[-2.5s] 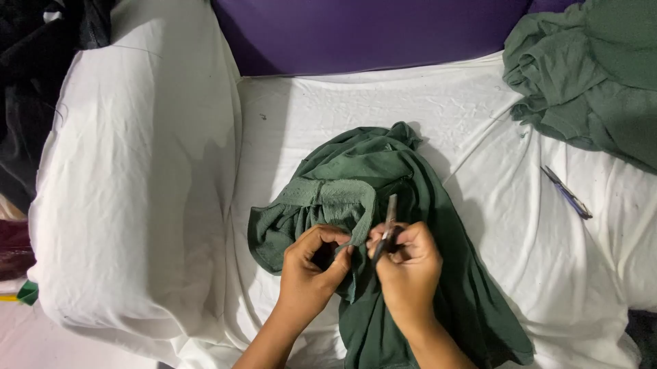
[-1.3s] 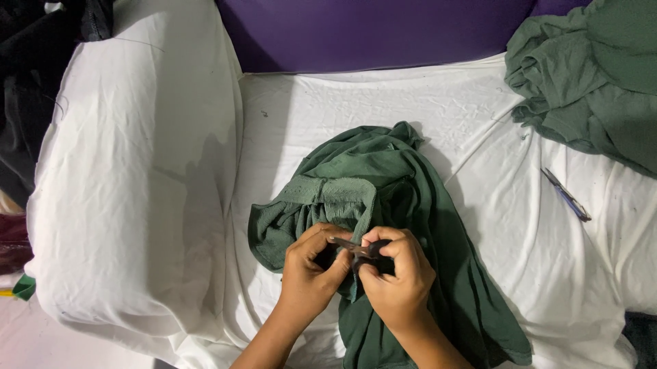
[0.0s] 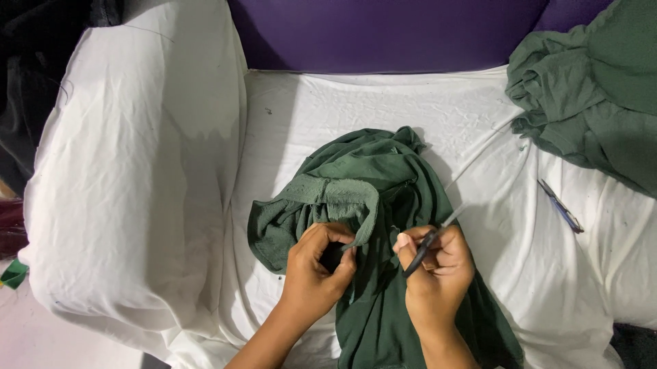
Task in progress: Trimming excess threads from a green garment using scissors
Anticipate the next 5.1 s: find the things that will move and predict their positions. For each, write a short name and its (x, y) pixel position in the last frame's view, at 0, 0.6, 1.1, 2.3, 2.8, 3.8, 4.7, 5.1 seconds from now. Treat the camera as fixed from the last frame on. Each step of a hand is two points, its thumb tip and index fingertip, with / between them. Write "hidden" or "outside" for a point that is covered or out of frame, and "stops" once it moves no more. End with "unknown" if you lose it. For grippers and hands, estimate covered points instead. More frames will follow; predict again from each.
black-handled scissors: (435, 236) (422, 208) (409, 204) (442, 231) (418, 236) (462, 207) (454, 201) (427, 212)
left hand: (350, 250)/(351, 244) (374, 260)/(365, 256) (364, 252)/(364, 248) (339, 233)/(337, 238) (337, 238)/(331, 234) (327, 243)/(315, 234) (312, 225)/(308, 239) (356, 253)/(344, 218)
right hand: (404, 237)/(417, 248) (394, 220)/(411, 227) (385, 222)/(400, 217) (412, 225)/(425, 237) (391, 248)/(409, 251) (425, 206)/(445, 223) (419, 200)/(426, 196) (388, 223)/(406, 224)

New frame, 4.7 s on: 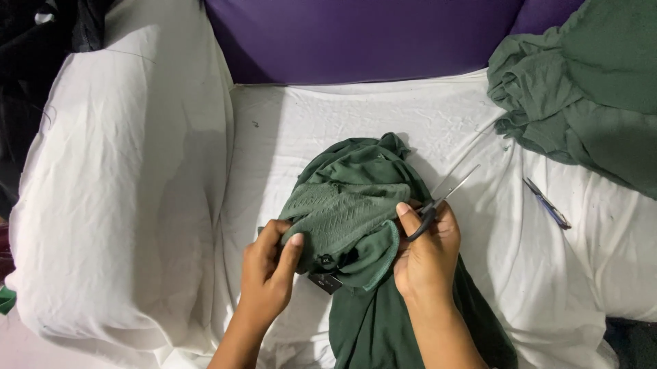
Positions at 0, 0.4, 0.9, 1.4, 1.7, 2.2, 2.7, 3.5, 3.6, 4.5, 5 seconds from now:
dark green garment: (375, 234) (367, 233) (361, 232) stops
black-handled scissors: (436, 206) (411, 218) (403, 228) (395, 238) (377, 243) (378, 254) (386, 246) (392, 243) (378, 252) (374, 254) (361, 261)
left hand: (297, 236)/(294, 250) (341, 262)/(330, 227) (342, 263)/(335, 220) (343, 257)/(332, 241) (345, 260)/(325, 229) (340, 253)/(338, 247) (314, 237)/(317, 235) (349, 261)/(340, 250) (348, 259)/(342, 250) (336, 249)/(333, 245) (329, 242)/(326, 239)
right hand: (402, 206)/(410, 202) (374, 230)/(391, 230) (369, 240)/(387, 237) (369, 245)/(379, 245) (355, 251)/(381, 259) (355, 257)/(372, 261) (361, 255)/(373, 253) (364, 249)/(374, 243) (356, 254)/(375, 258) (346, 273)/(362, 269) (366, 268)/(390, 271)

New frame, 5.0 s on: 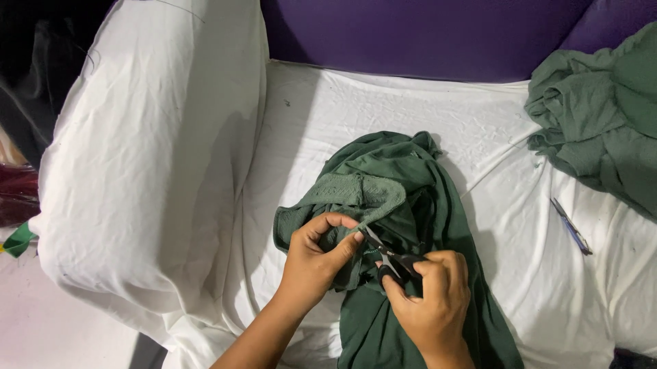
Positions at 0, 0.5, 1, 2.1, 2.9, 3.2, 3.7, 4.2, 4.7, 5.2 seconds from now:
dark green garment: (390, 228) (393, 226) (387, 230) (402, 234) (399, 235) (398, 236) (394, 233) (389, 235) (399, 238) (389, 229)
black-handled scissors: (388, 256) (384, 251) (402, 240) (453, 214) (458, 224) (461, 225) (388, 250) (423, 216) (437, 214) (416, 250)
left hand: (359, 233)/(357, 229) (360, 234)/(357, 228) (357, 227)/(355, 219) (372, 249)/(365, 236) (355, 231)/(351, 225) (346, 234)/(352, 228) (350, 232)/(360, 225) (342, 222)/(336, 220) (367, 252)/(357, 251) (347, 224)/(342, 246)
right hand: (391, 264)/(418, 271) (394, 263)/(414, 271) (385, 256)/(412, 244) (428, 216)/(442, 227) (425, 235)/(450, 241) (430, 233)/(453, 238) (383, 241)/(405, 255) (403, 229)/(424, 232) (415, 225)/(440, 232) (401, 240)/(429, 252)

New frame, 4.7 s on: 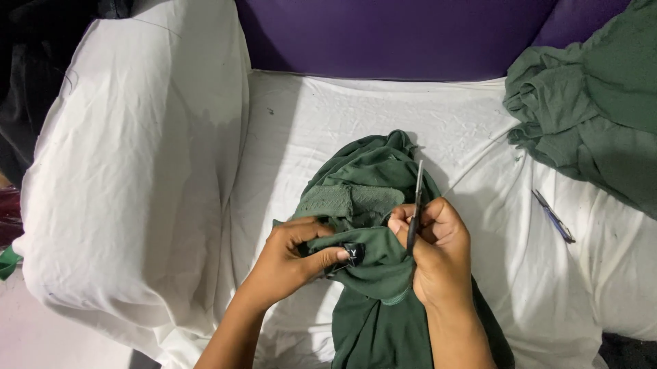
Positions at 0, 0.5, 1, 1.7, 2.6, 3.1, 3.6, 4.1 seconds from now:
dark green garment: (380, 236) (370, 228) (379, 234) (384, 212) (382, 241) (383, 231) (378, 234) (375, 233)
black-handled scissors: (416, 210) (395, 246) (430, 229) (373, 238) (423, 213) (382, 278) (370, 296) (355, 310)
left hand: (349, 252)/(340, 252) (329, 225)/(325, 248) (328, 227)/(330, 248) (338, 243)/(346, 248) (337, 230)/(331, 201) (282, 211)/(294, 194) (300, 213)/(276, 192) (306, 224)/(276, 187)
right hand: (395, 223)/(419, 228) (381, 238)/(407, 248) (399, 236)/(418, 241) (360, 246)/(388, 245) (398, 229)/(413, 226) (379, 271)/(402, 278) (368, 286)/(391, 295) (344, 295)/(372, 306)

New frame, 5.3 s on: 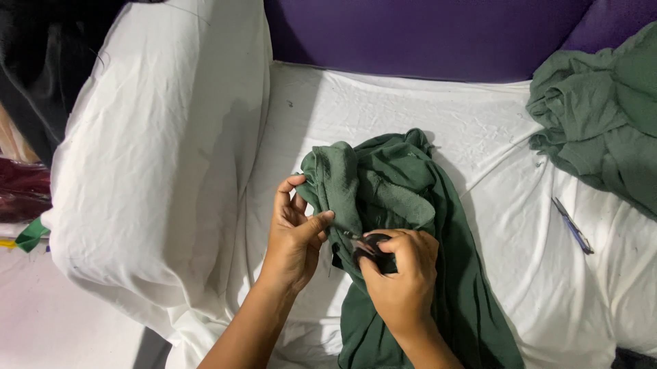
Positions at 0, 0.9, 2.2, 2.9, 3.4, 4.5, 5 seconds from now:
dark green garment: (394, 223) (377, 235) (376, 234) (372, 240) (395, 220) (394, 226) (397, 225)
black-handled scissors: (368, 247) (393, 213) (410, 199) (407, 203) (379, 241) (380, 245) (384, 244)
left hand: (332, 214)/(303, 182) (357, 233)/(347, 223) (353, 227)/(345, 216) (364, 232)/(358, 222) (353, 226)/(347, 218) (351, 225)/(343, 219) (354, 224)/(347, 213)
right hand: (367, 242)/(380, 254) (377, 221)/(402, 227) (383, 215)/(411, 215) (378, 216)/(400, 216) (377, 249)/(406, 249) (393, 249)/(407, 260) (375, 255)/(406, 257)

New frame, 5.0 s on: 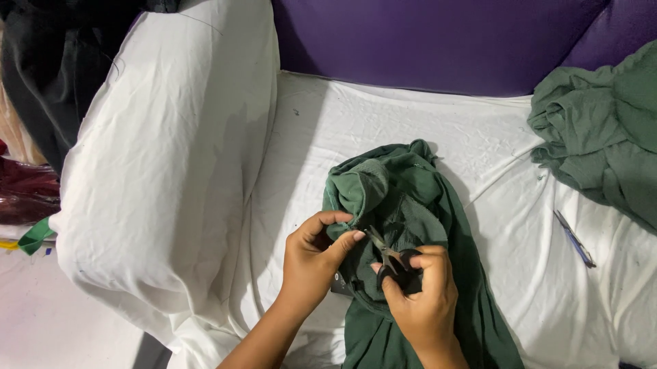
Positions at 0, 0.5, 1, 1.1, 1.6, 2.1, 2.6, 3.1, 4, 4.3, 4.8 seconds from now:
dark green garment: (402, 236) (400, 233) (401, 233) (400, 233) (400, 229) (398, 230) (396, 227) (395, 226) (378, 257) (382, 255) (379, 247)
black-handled scissors: (389, 254) (380, 251) (381, 248) (381, 248) (378, 244) (387, 243) (374, 246) (371, 242) (389, 208) (405, 204) (400, 232)
left hand: (360, 234)/(352, 223) (346, 228)/(351, 220) (348, 230)/(353, 222) (347, 229)/(352, 222) (343, 226)/(354, 223) (341, 224)/(352, 221) (341, 224)/(350, 218) (340, 223)/(348, 218) (362, 239)/(364, 237) (368, 242)/(371, 241) (342, 212)/(347, 178)
right hand: (380, 266)/(411, 268) (373, 263)/(404, 263) (376, 259)/(404, 263) (377, 256)/(403, 263) (374, 256)/(404, 257) (379, 254)/(405, 259) (368, 266)/(400, 253) (369, 260)/(400, 247) (370, 227)/(398, 234) (385, 219)/(406, 228) (380, 248)/(400, 250)

